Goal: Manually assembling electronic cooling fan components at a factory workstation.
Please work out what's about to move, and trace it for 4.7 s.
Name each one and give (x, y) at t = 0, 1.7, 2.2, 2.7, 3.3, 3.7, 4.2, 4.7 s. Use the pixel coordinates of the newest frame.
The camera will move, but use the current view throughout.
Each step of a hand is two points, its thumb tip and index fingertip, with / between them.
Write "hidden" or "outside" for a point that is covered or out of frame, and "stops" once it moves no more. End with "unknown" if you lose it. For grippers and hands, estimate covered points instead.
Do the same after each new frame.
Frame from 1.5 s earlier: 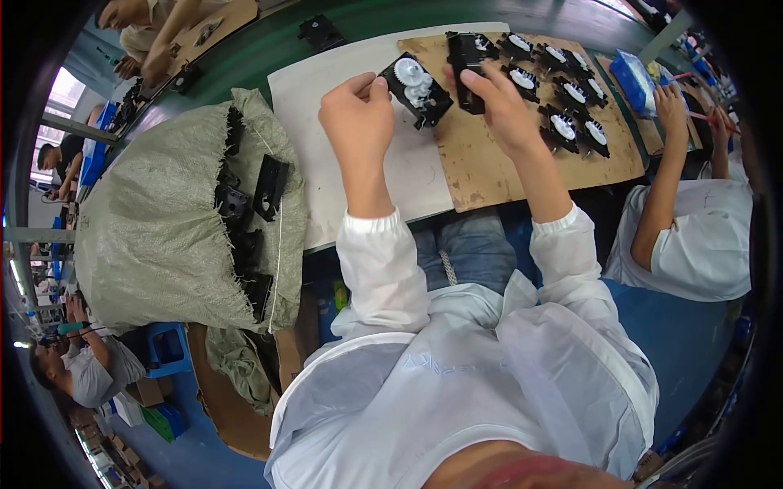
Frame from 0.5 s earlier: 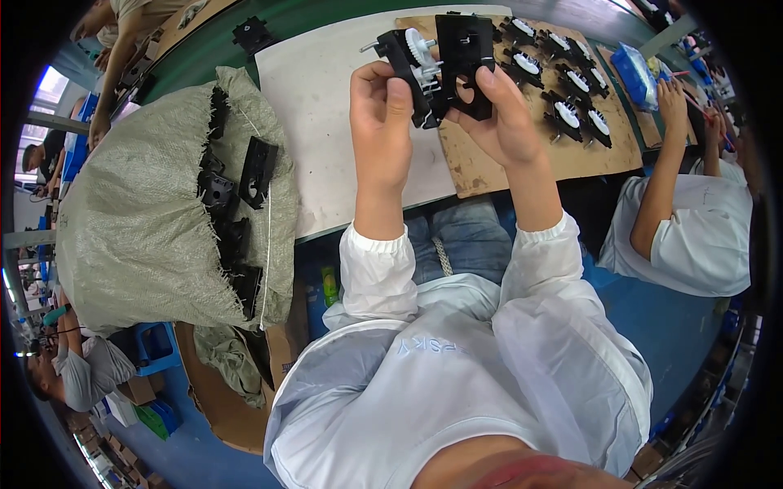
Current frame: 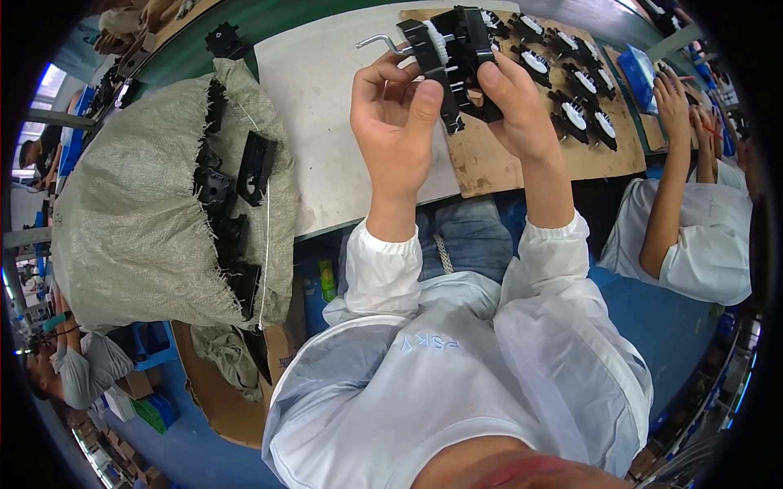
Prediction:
black housing with white gears: (433, 71) (420, 71) (400, 77) (359, 59) outside outside stops
black plastic cover with round hole: (477, 61) (450, 69) (426, 68) (371, 48) outside outside stops
black plastic cover with round hole: (254, 167) (254, 167) (254, 167) (254, 167) (266, 135) (530, 69) (584, 137) (528, 112)
black housing with white gears: (481, 46) (481, 46) (481, 46) (481, 46) (481, 46) (481, 46) (481, 46) (449, 96)
left hand: (438, 92)/(399, 77) (447, 102)/(413, 76) (445, 106)/(399, 63) (405, 96)/(371, 66) (308, 126)/(275, 118) (525, 89)/(521, 64) (481, 76)/(468, 80) (411, 59)/(428, 67)
right hand: (482, 65)/(454, 60) (463, 72)/(441, 52) (440, 38)/(425, 33) outside/(366, 30) outside (558, 38)/(532, 23) (623, 123)/(599, 96) (552, 79)/(511, 67)

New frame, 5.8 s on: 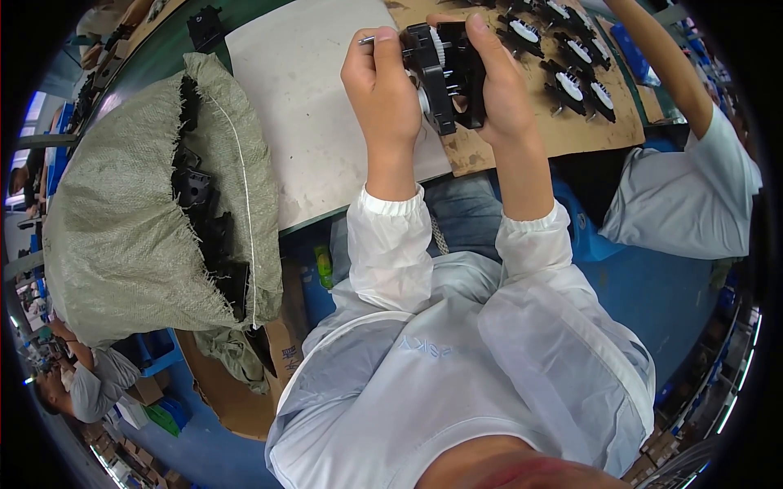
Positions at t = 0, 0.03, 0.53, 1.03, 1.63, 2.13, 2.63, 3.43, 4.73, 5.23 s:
black plastic cover with round hole: (462, 73) (462, 73) (461, 76) (458, 71) (377, 7) outside outside stops
black housing with white gears: (429, 77) (429, 77) (432, 79) (438, 74) (363, 17) outside outside stops
black plastic cover with round hole: hidden hidden hidden hidden hidden (190, 193) (226, 130) (580, 114) (425, 65) (430, 70)
black housing with white gears: hidden hidden hidden hidden hidden hidden hidden (462, 28) (389, 84) (395, 82)
left hand: (385, 37)/(405, 44) (385, 37)/(404, 43) (397, 37)/(408, 43) (411, 44)/(412, 44) (406, 64)/(373, 41) (204, 203)/(176, 198) (205, 156)/(208, 149) (477, 69)/(460, 76) (319, 48)/(357, 59) (332, 43)/(362, 59)
right hand: (468, 16)/(424, 16) (468, 16)/(424, 16) (461, 13)/(418, 20) (456, 10)/(416, 17) outside outside (262, 43)/(262, 53) (603, 139)/(566, 79) (430, 81)/(401, 55) (437, 81)/(403, 63)

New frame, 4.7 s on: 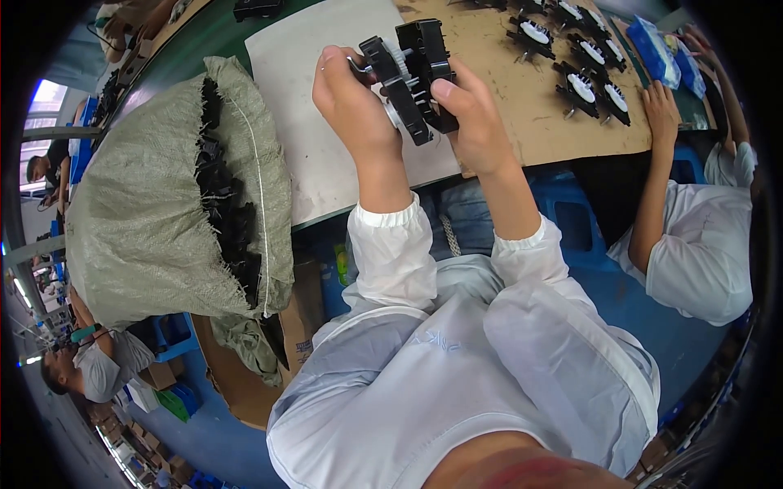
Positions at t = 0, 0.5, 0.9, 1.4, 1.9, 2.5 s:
black plastic cover with round hole: (429, 71) (435, 75) (435, 79) (424, 81) (371, 24) hidden
black housing with white gears: (396, 89) (402, 88) (406, 91) (407, 90) (369, 30) hidden
left hand: (328, 56)/(364, 66) (340, 52)/(370, 66) (352, 59)/(373, 64) (363, 54)/(386, 60) (345, 79)/(330, 71) (245, 165)/(235, 166)
right hand: (434, 86)/(407, 62) (441, 86)/(410, 69) (452, 73)/(412, 79) (443, 73)/(406, 72) (346, 28)/outside outside

